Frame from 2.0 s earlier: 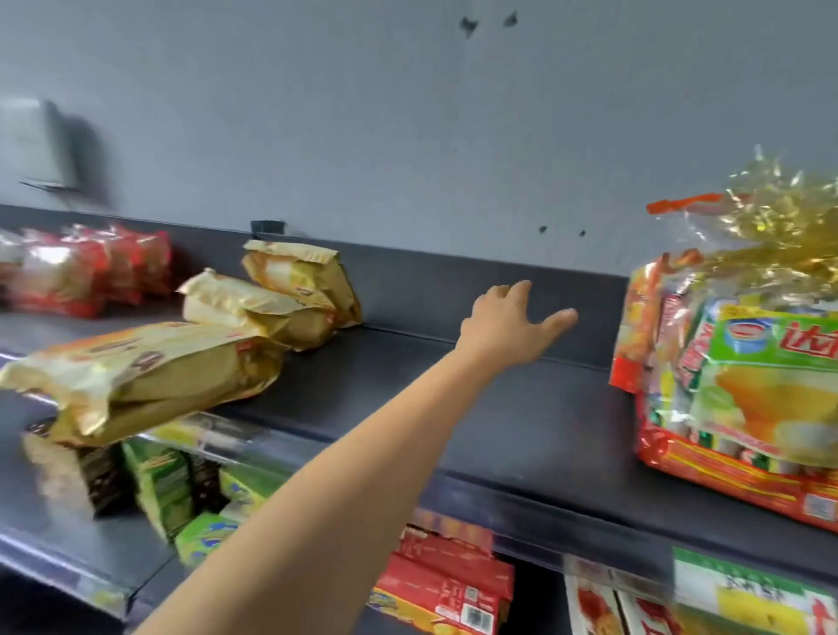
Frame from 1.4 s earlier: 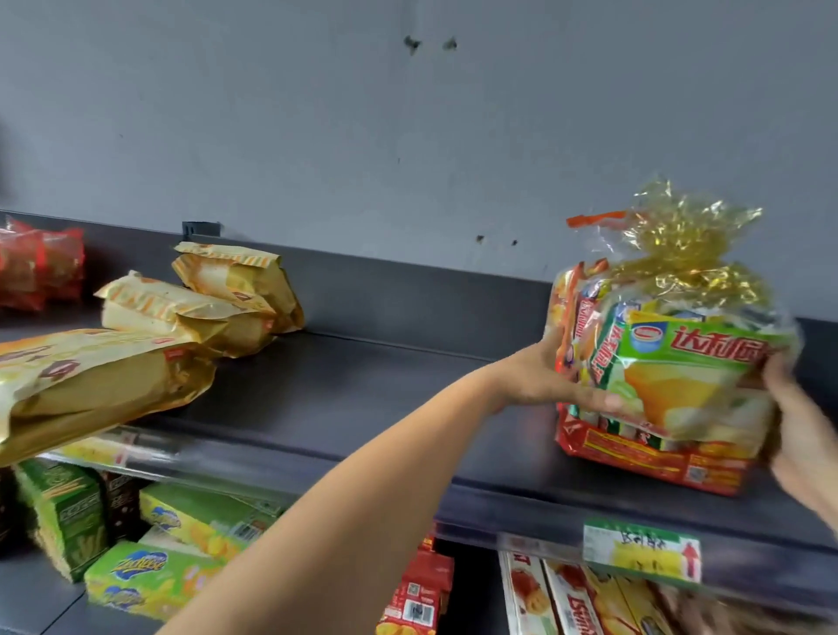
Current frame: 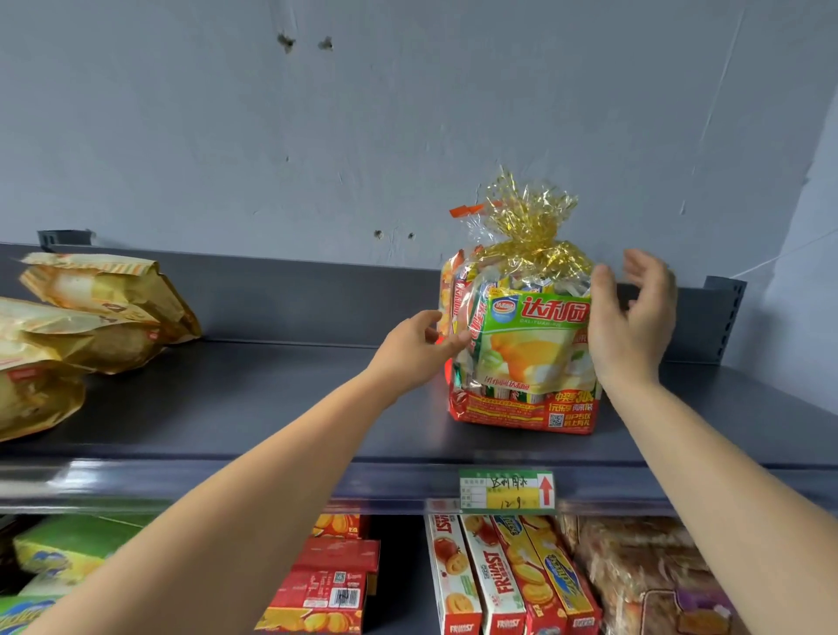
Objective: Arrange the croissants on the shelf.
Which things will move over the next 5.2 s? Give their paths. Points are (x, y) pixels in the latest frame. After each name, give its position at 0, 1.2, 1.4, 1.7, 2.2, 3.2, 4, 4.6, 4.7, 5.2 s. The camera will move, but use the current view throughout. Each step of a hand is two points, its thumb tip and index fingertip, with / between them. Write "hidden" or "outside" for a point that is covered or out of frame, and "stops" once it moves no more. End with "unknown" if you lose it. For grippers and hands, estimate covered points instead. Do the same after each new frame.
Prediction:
gold-topped bag of cakes: (526, 334) (300, 346) (300, 346) (300, 346) hidden hidden hidden hidden hidden hidden
cream and gold croissant bag: (92, 338) (91, 332) (89, 334) (97, 328) (137, 308) (167, 307) (172, 304) (151, 317) (150, 319) (167, 320)
cream and gold croissant bag: (115, 293) (115, 293) (115, 293) (115, 293) (115, 293) (89, 219) (59, 217) (42, 244) (37, 245) (60, 248)
left hand: (472, 328)/(441, 311) outside outside outside (46, 279)/(44, 266) (86, 267)/(100, 274) (80, 295)/(108, 266) (55, 307)/(64, 238) (52, 317)/(66, 252) (75, 313)/(86, 281)
right hand: (603, 263)/(623, 250) (18, 373)/(65, 325) (78, 368)/(100, 318) (86, 355)/(112, 306) (115, 288)/(159, 272) (143, 258)/(169, 278) (119, 274)/(167, 269) (71, 277)/(108, 242) (57, 276)/(104, 244) (122, 309)/(217, 265)

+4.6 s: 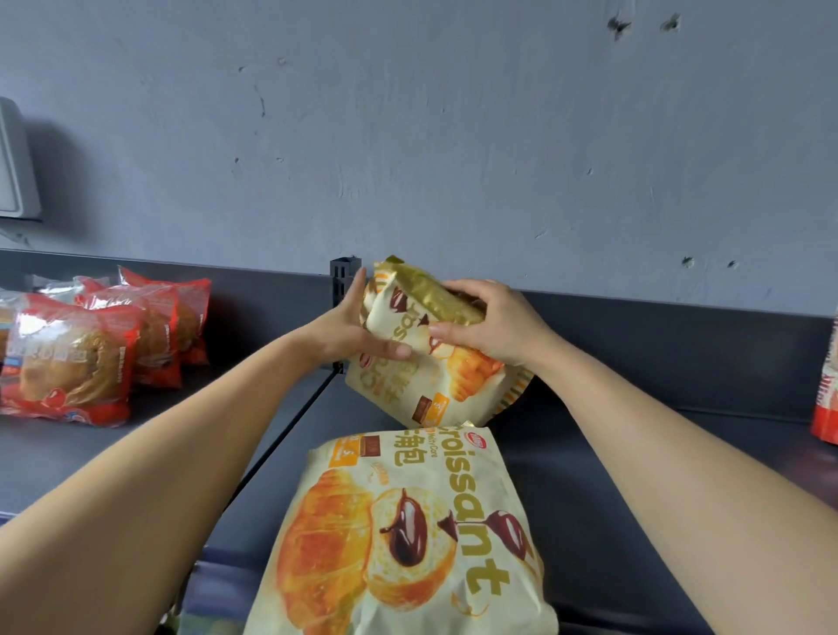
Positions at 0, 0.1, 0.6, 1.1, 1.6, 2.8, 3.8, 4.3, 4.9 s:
cream and gold croissant bag: (432, 356) (429, 359) (437, 359) (442, 358) (448, 355) (421, 341) (463, 339) (443, 338) (452, 357)
cream and gold croissant bag: (439, 291) (432, 292) (454, 295) (456, 295) (461, 293) (449, 271) (520, 310) stops
left hand: (415, 361)/(374, 271) (403, 371)/(370, 286) (416, 364)/(390, 319) (406, 308)/(414, 327) (411, 310)/(410, 321) (411, 325)/(407, 257) (449, 384)/(451, 343) (438, 301)/(427, 279) (428, 363)/(470, 282)
right hand: (428, 324)/(441, 279) (417, 324)/(437, 281) (467, 361)/(526, 301) (487, 326)/(495, 332) (487, 311)/(489, 331) (469, 343)/(487, 324) (499, 314)/(535, 283) (467, 360)/(470, 349) (506, 337)/(540, 308)

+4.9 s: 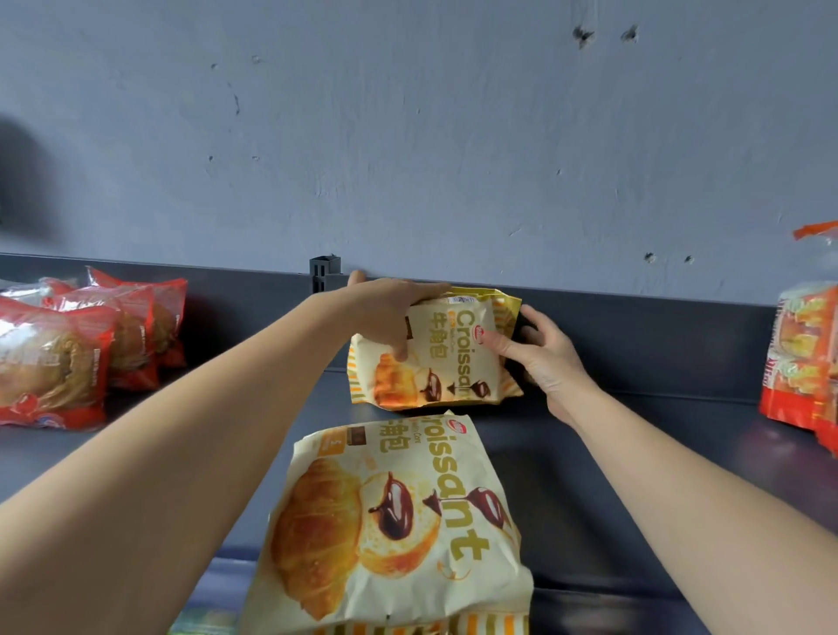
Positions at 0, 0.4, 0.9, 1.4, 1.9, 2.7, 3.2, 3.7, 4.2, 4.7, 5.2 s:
cream and gold croissant bag: (432, 351) (429, 351) (432, 350) (429, 355) (424, 354) (430, 358) (442, 306) stops
cream and gold croissant bag: (393, 521) (393, 521) (393, 521) (393, 521) (393, 521) (393, 521) (402, 519) (407, 472) (401, 398) (417, 396) (435, 394)
left hand: (410, 358)/(449, 279) (414, 330)/(395, 317) (407, 292)/(385, 328) (402, 298)/(387, 324) (396, 319)/(377, 334) (371, 336)/(358, 372) (409, 432)/(393, 436) (423, 333)/(411, 315) (392, 371)/(380, 339) (391, 320)/(363, 293) (377, 402)/(355, 374)
right hand: (483, 330)/(515, 303) (478, 322)/(483, 318) (488, 303)/(482, 321) (495, 311)/(489, 334) (483, 325)/(487, 336) (499, 326)/(519, 341) (444, 373)/(442, 394) (440, 368)/(434, 363) (474, 326)/(480, 321) (492, 321)/(485, 314) (484, 389)/(531, 339)

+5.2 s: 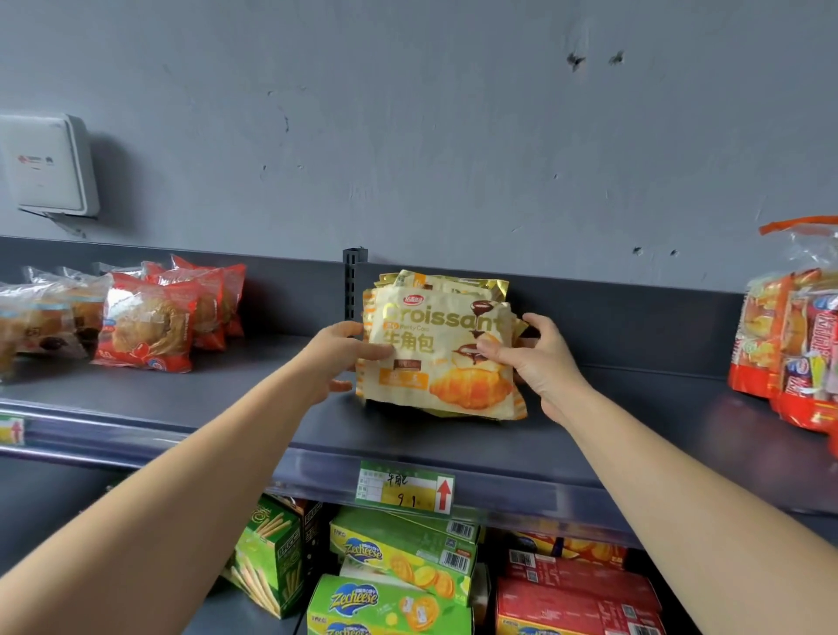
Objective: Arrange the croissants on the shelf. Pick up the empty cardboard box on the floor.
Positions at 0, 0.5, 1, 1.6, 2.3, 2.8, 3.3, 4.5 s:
cream and gold croissant bag: (439, 351) (432, 346) (433, 345) (429, 344) (421, 335) (421, 335) hidden hidden
left hand: (394, 354)/(378, 336) (389, 340)/(379, 325) (378, 329)/(346, 312) (371, 347)/(347, 330) (484, 368)/(484, 362) (652, 533)/(656, 518) outside unknown
right hand: (475, 345)/(518, 312) (468, 340)/(515, 306) (479, 334)/(524, 306) (487, 363)/(507, 333) (577, 411)/(565, 397) outside/(771, 601) unknown

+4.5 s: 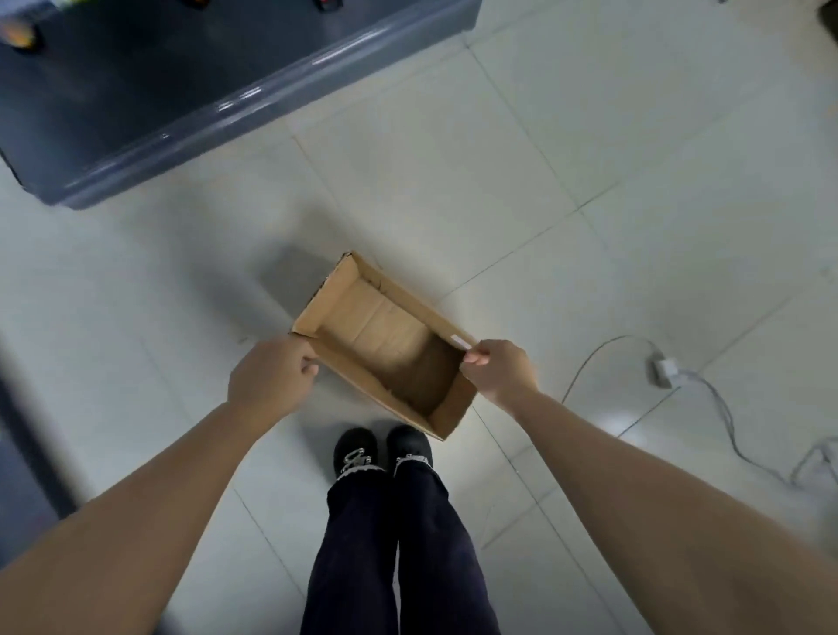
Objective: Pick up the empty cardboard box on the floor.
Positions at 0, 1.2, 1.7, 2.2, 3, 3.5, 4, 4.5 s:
empty cardboard box: (386, 344) (420, 307) (580, 123) outside outside outside outside outside
left hand: (310, 360)/(308, 359) (317, 288)/(298, 268) (405, 47)/(382, 42) outside outside outside outside outside
right hand: (474, 361)/(462, 364) (548, 354)/(544, 342) (823, 217)/(798, 206) outside outside outside outside outside

